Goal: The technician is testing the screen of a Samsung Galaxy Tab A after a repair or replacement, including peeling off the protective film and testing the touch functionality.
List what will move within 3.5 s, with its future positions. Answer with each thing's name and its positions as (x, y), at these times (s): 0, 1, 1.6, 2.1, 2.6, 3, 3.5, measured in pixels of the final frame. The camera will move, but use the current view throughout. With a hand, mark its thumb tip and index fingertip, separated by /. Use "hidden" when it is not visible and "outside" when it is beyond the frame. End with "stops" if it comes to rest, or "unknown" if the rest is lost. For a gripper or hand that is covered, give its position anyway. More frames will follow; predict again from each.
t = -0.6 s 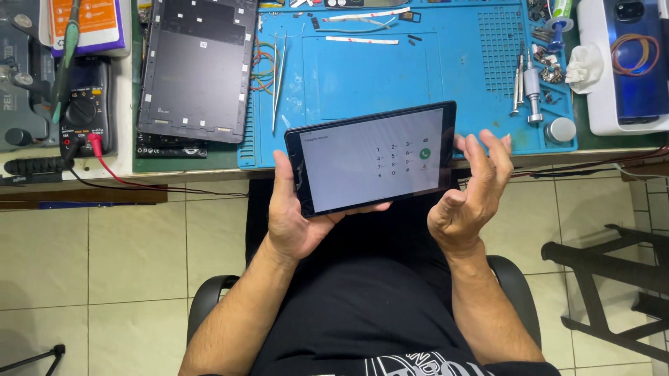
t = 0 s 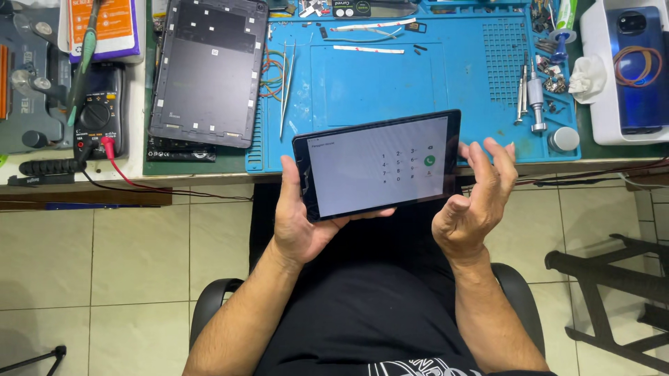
black tablet with lit dial-pad screen: (377, 165) (378, 160) (399, 199) (415, 134) (417, 129) (381, 132) (382, 126)
left hand: (283, 156)/(358, 141) (280, 145)/(359, 135) (303, 112)/(397, 161) (359, 160)/(368, 130) (314, 143)/(321, 127) (391, 235)/(387, 145) (367, 175)/(396, 151)
right hand: (461, 204)/(474, 148) (480, 172)/(488, 133) (406, 171)/(394, 184) (451, 132)/(442, 121) (447, 121)/(440, 118) (407, 124)/(395, 121) (440, 92)/(435, 120)

